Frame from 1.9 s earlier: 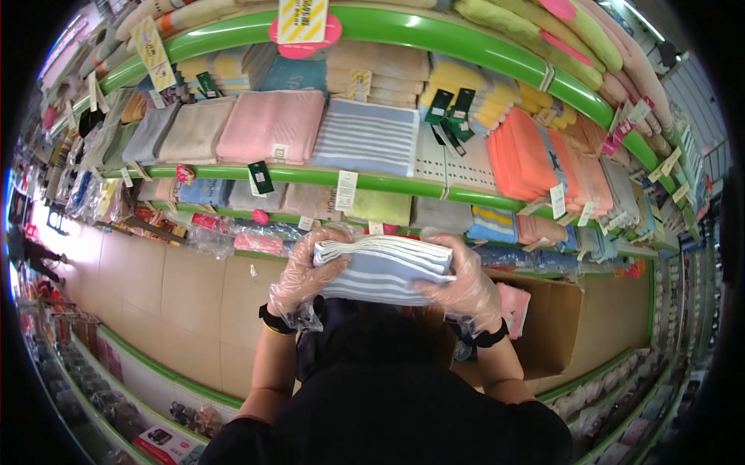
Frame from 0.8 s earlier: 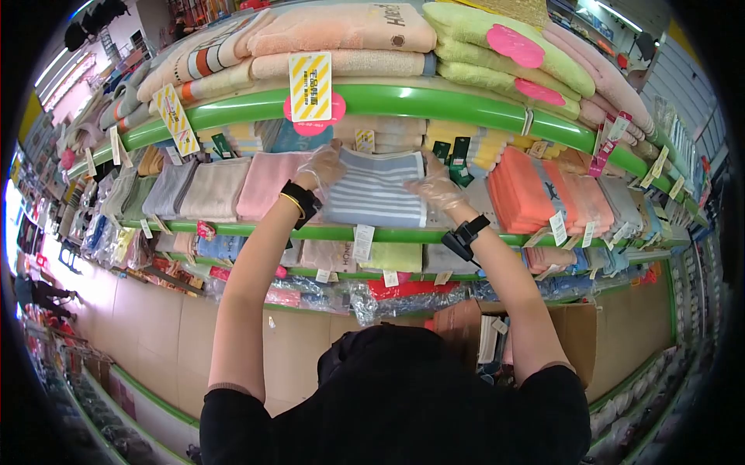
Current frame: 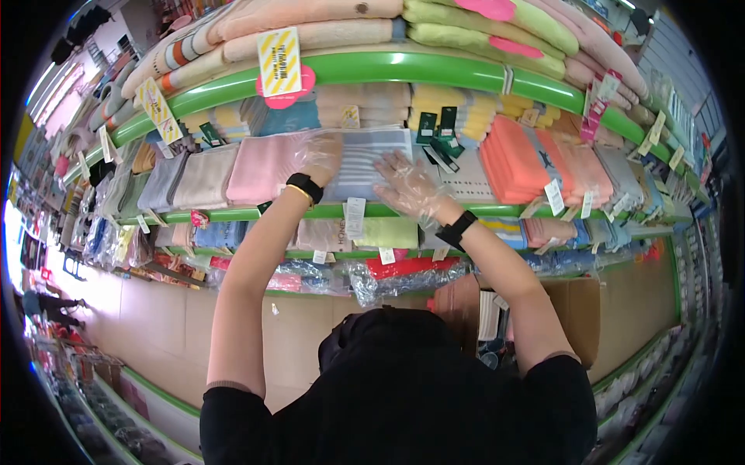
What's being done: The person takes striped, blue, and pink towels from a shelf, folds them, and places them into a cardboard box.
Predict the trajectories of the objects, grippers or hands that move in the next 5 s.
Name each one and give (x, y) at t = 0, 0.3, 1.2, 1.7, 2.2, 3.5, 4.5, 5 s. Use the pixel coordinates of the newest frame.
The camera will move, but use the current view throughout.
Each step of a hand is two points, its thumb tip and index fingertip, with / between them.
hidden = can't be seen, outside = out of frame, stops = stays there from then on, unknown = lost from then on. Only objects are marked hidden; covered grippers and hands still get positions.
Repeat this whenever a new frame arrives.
beige and white striped towels: (489, 315) (489, 315) (475, 314) (477, 312) (489, 316) (378, 192) (366, 156) (359, 157)
left hand: (331, 141)/(328, 137) (370, 166)/(365, 163) (340, 204)/(318, 177) (340, 238)/(312, 212) (394, 249)/(384, 217) (340, 178)/(340, 162) (327, 148)/(319, 131) (328, 148)/(315, 129)
right hand: (378, 192)/(380, 165) (450, 204)/(452, 182) (477, 327)/(468, 332) (482, 320)/(472, 325) (501, 316)/(498, 320) (418, 179)/(414, 161) (397, 145)/(406, 134) (379, 161)/(382, 134)

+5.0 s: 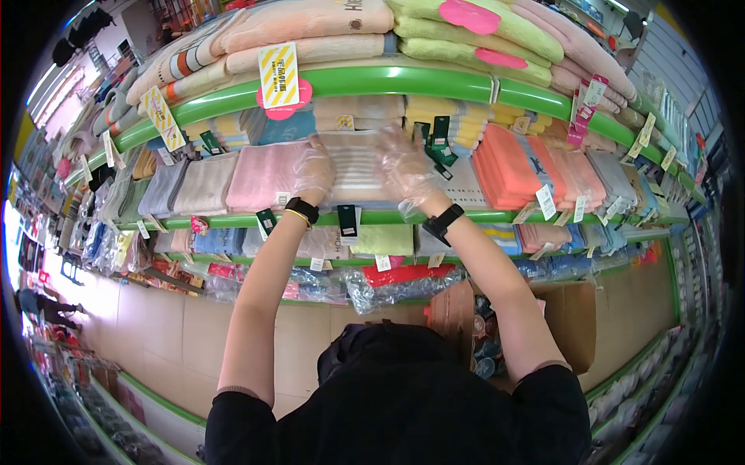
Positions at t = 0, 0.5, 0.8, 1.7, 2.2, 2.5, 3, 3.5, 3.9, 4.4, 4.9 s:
pink snowman towels: (540, 309) (540, 309) (540, 309) (540, 309) (530, 320) (534, 317) (543, 317) (544, 322) (481, 291) (429, 275) (440, 269)
left hand: (325, 157)/(313, 138) (335, 158)/(334, 151) (331, 161)/(342, 149) (400, 195)/(398, 181) (411, 191)/(421, 176) (432, 250)/(438, 238) (439, 272)/(446, 262) (493, 296)/(508, 292) (445, 307)/(447, 264) (392, 288)/(384, 246) (401, 278)/(396, 238)
right hand: (375, 169)/(377, 143) (395, 195)/(394, 176) (545, 272)/(542, 266) (510, 336)/(510, 338) (517, 330)/(516, 334) (515, 328)/(513, 331) (544, 322)/(540, 323) (548, 376)/(562, 349) (493, 325)/(493, 290) (456, 286)/(473, 246) (478, 292)/(496, 257)

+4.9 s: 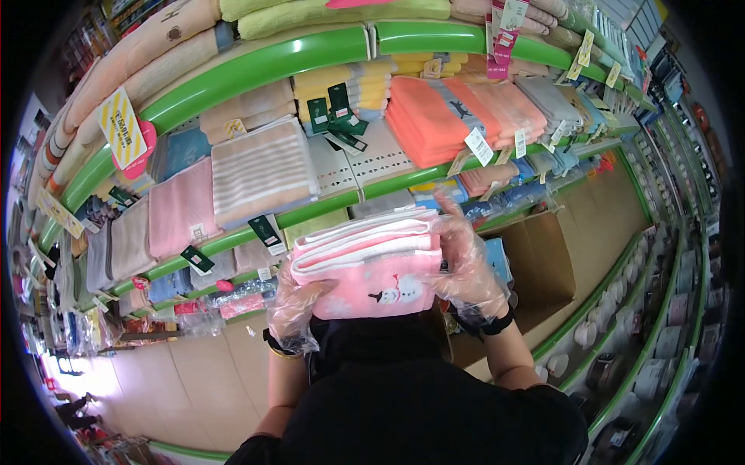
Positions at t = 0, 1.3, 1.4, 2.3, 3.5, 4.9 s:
pink snowman towels: (365, 270) (370, 239) (363, 196) (353, 158) (360, 155) (360, 155)
left hand: (333, 283)/(316, 240) (338, 256)/(317, 211) (328, 194)/(305, 157) (325, 139)/(309, 120) (353, 154)/(352, 142) (416, 307)/(418, 287)
right hand: (420, 278)/(430, 234) (402, 203)/(407, 177) (402, 154)/(411, 136) (371, 124)/(379, 103) (503, 270)/(510, 270) (485, 266)/(481, 267)

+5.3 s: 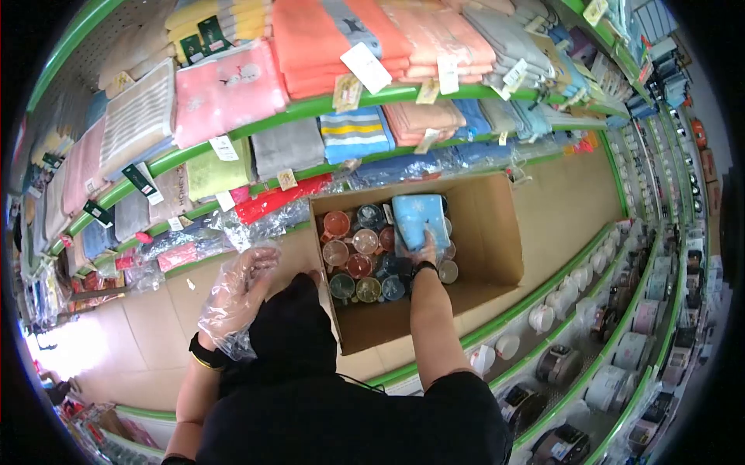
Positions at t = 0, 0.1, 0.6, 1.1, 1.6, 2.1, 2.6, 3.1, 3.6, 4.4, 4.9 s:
blue snowman towels: (419, 220) (424, 221) (428, 238) (205, 253) (148, 232) (148, 237) (135, 264) (141, 274) (133, 267) (168, 171) (222, 80)
left hand: (266, 274)/(270, 255) (267, 276)/(272, 257) (271, 257)/(274, 222) (164, 242)/(201, 191) (135, 243)/(130, 198) (120, 235)/(134, 200) (136, 271)/(122, 254) (115, 256)/(114, 265) (123, 242)/(103, 209) (135, 169)/(144, 137) (189, 63)/(188, 70)
right hand: (428, 228)/(421, 229) (433, 229)/(424, 231) (443, 245)/(449, 233) (262, 291)/(281, 232) (177, 248)/(205, 174) (187, 231)/(200, 182) (169, 244)/(176, 211) (173, 207)/(200, 176) (161, 251)/(173, 197) (197, 98)/(238, 63) (240, 37)/(266, 5)

